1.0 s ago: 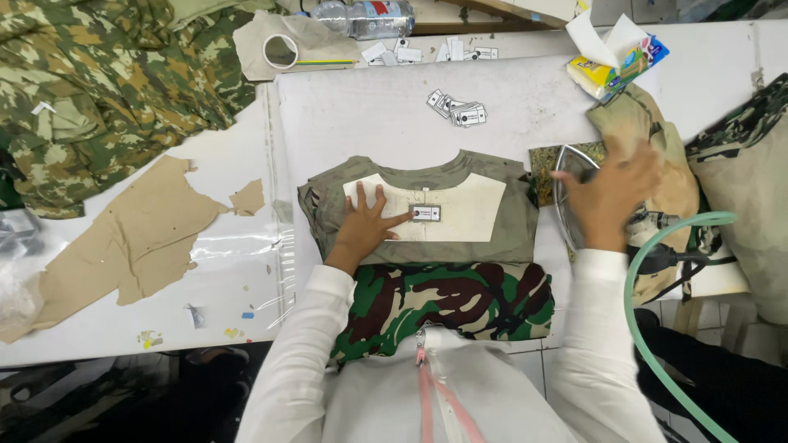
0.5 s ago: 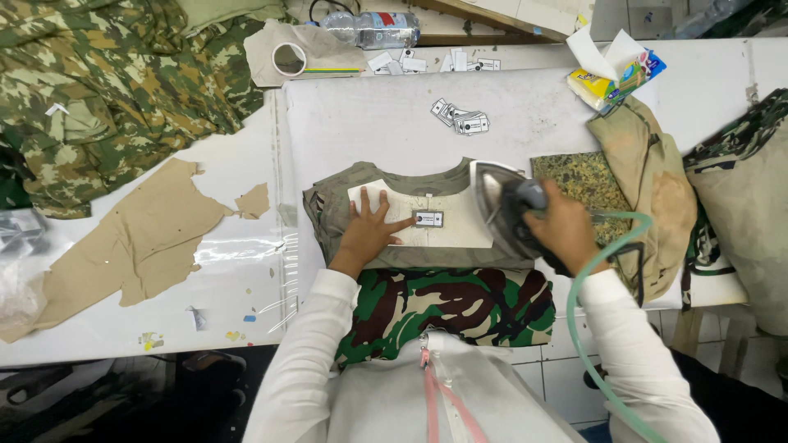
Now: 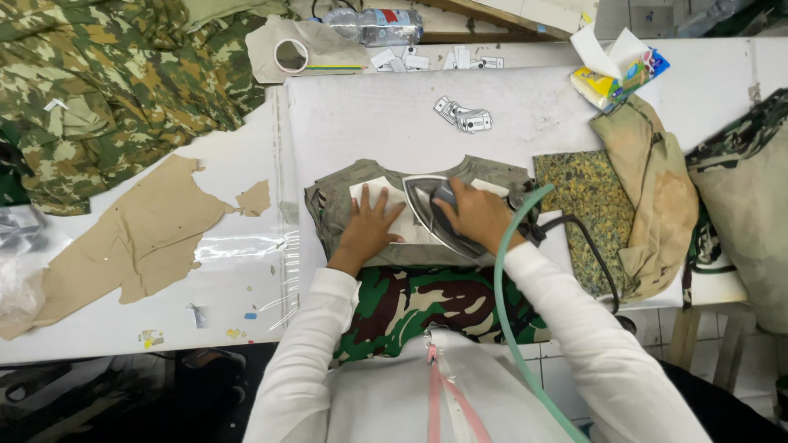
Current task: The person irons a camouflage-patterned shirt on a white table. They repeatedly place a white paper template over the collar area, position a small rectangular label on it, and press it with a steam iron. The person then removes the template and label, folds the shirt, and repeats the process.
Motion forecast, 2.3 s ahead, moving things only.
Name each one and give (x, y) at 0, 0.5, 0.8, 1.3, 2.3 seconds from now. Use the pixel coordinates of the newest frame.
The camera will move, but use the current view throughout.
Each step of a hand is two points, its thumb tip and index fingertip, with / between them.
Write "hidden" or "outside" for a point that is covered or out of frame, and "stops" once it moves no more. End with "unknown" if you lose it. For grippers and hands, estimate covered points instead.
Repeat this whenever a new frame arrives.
steam iron: (448, 215) (495, 217) (474, 236) (557, 206) (620, 230)
white paper collar template: (416, 218) (422, 217) (333, 188) (346, 127) (356, 139)
left hand: (402, 240)/(406, 204) (368, 214)/(327, 183) (285, 221)/(243, 215) (301, 185)/(271, 179) (394, 338)/(394, 340)
right hand: (439, 201)/(453, 184) (493, 190)/(511, 182) (465, 235)/(473, 214) (541, 182)/(563, 177) (527, 322)/(529, 330)

